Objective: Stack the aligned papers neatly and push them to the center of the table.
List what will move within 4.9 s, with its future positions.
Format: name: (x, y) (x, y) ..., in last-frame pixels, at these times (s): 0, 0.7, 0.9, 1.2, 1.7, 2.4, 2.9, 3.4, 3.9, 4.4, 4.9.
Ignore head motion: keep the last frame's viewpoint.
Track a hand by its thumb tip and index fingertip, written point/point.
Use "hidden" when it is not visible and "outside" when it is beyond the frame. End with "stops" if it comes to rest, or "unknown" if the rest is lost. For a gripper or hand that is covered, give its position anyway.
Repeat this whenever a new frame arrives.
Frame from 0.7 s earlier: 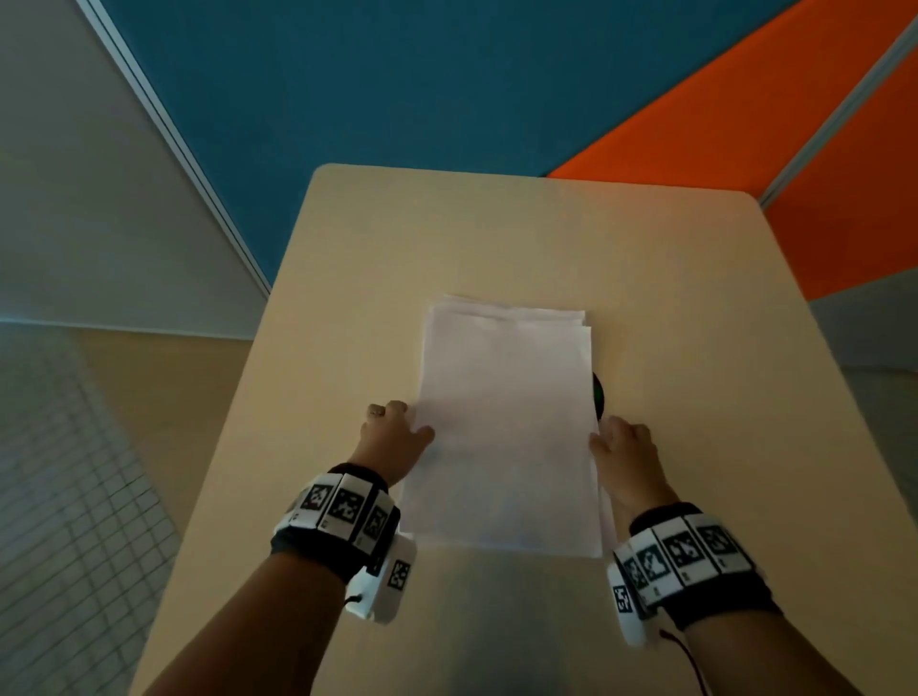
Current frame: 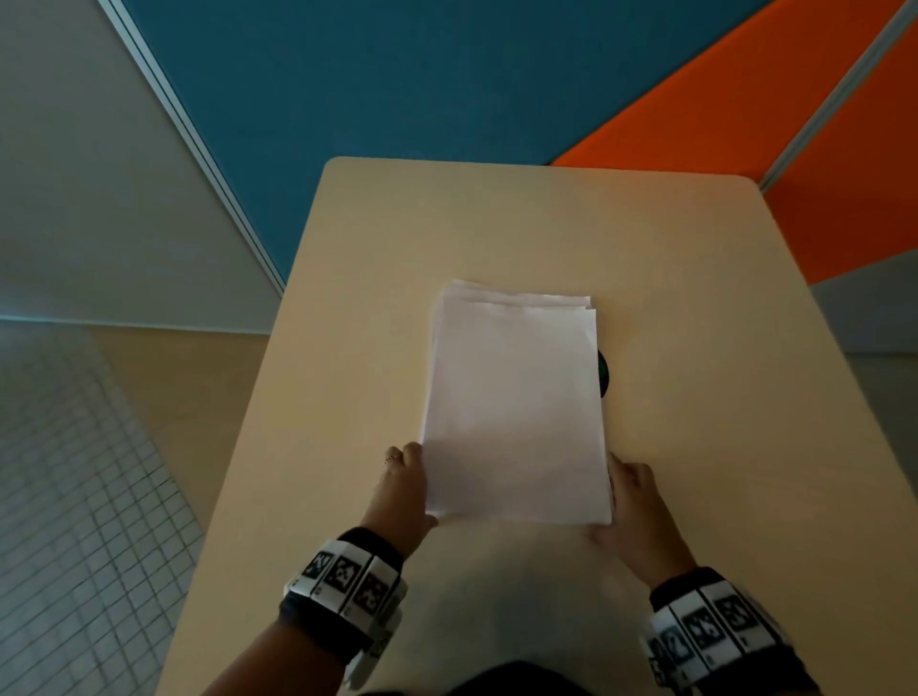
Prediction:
left hand: (442, 517)/(420, 450) (444, 505)/(430, 452) (453, 508)/(423, 438) (488, 336)/(481, 291) (533, 298)/(517, 289) (538, 312)/(526, 292) (444, 283)/(411, 263) (454, 304)/(435, 317) (468, 302)/(428, 281) (448, 320)/(421, 298) (439, 444)/(429, 416)
right hand: (583, 525)/(600, 448) (600, 520)/(606, 465) (596, 529)/(608, 476) (539, 588)/(511, 475) (512, 536)/(502, 480) (512, 527)/(500, 493) (573, 360)/(583, 334) (584, 317)/(591, 325) (583, 319)/(596, 309) (609, 342)/(615, 340) (616, 446)/(612, 410)

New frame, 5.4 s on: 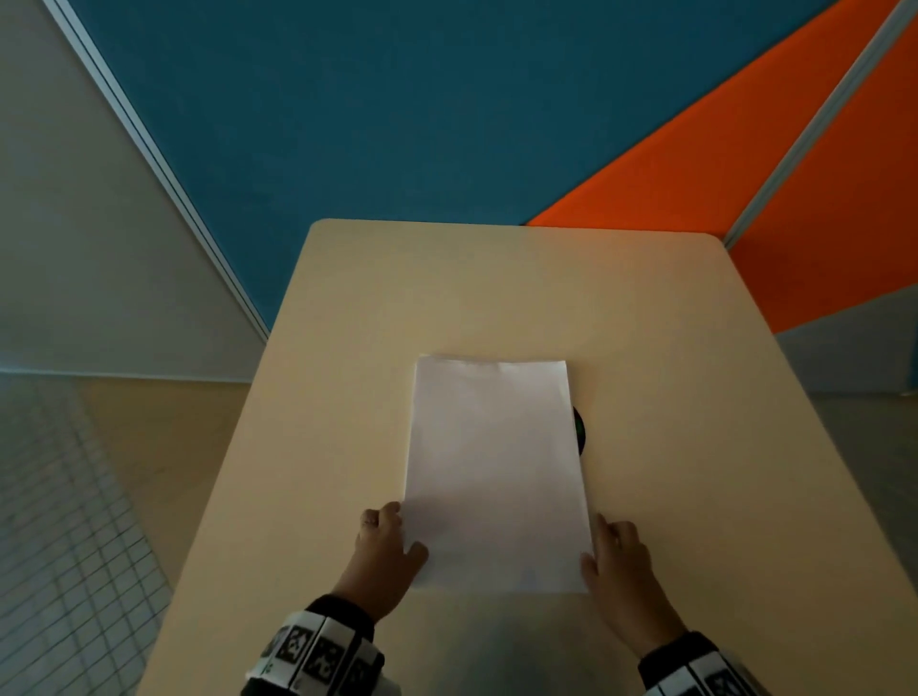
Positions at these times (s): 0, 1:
left hand: (428, 540)/(399, 506) (426, 581)/(415, 511)
right hand: (579, 544)/(594, 506) (582, 578)/(587, 513)

